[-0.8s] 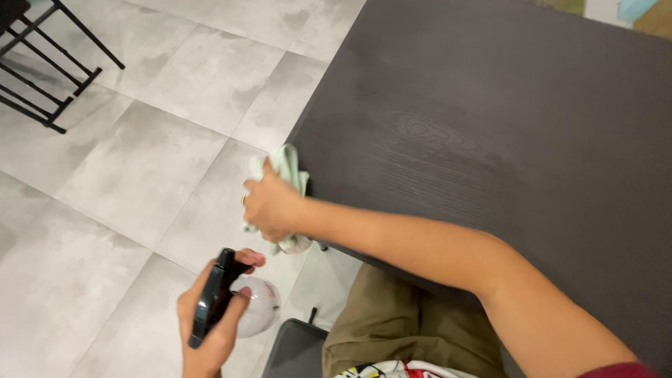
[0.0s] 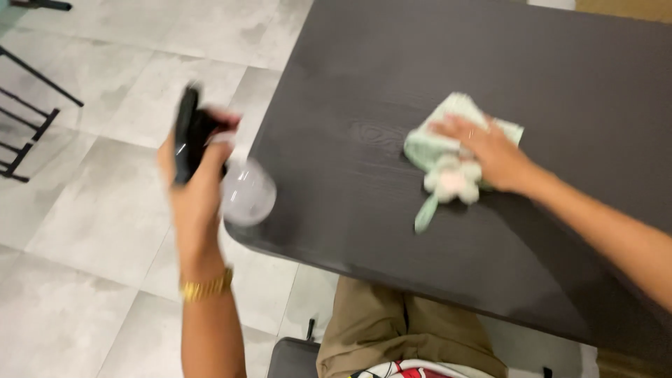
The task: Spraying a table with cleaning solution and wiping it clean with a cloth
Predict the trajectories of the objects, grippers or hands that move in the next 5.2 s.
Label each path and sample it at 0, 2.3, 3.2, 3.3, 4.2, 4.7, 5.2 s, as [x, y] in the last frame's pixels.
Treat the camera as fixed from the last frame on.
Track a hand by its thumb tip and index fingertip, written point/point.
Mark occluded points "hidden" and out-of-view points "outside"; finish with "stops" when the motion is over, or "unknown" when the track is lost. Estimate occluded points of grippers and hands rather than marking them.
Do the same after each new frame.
clear spray bottle with black trigger head: [224, 168] [320, 120] [316, 127] [318, 126] [317, 118] stops
light green cloth with flower decoration: [458, 149] [353, 11] [358, 89] [390, 75] [436, 11] [398, 5] [369, 2]
left hand: [232, 138]/[225, 119] [328, 105]/[322, 84] [321, 103]/[325, 86] [322, 107]/[327, 89] [323, 100]/[324, 81] stops
right hand: [449, 159]/[431, 129] [330, 8]/[335, 0] [345, 113]/[330, 87] [380, 94]/[367, 70] outside outside [359, 0]/outside

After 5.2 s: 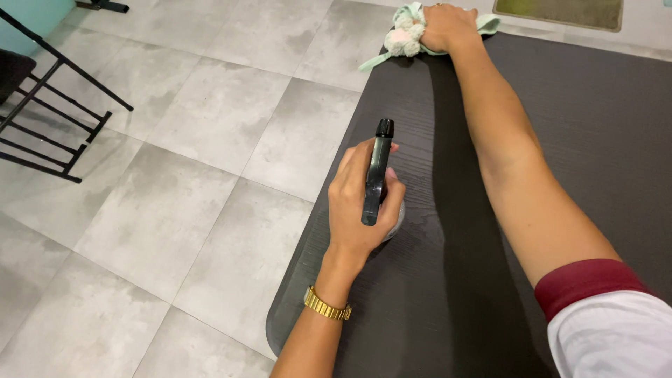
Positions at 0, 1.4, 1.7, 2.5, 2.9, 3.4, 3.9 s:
clear spray bottle with black trigger head: [380, 191] [353, 184] [351, 179] [305, 218] [290, 358] [247, 348] [241, 357]
light green cloth with flower decoration: [428, 29] [355, 94] [342, 101] [328, 130] [321, 227] [301, 234] [322, 243]
left hand: [389, 172]/[392, 151] [357, 161]/[362, 139] [353, 153]/[354, 129] [302, 187]/[299, 173] [290, 333]/[281, 296] [251, 322]/[235, 290] [244, 322]/[222, 291]
right hand: [418, 28]/[426, 20] [325, 101]/[346, 106] [326, 112]/[333, 115] [289, 167]/[305, 161] [309, 271]/[297, 255] [270, 274]/[285, 252] [310, 291]/[305, 277]

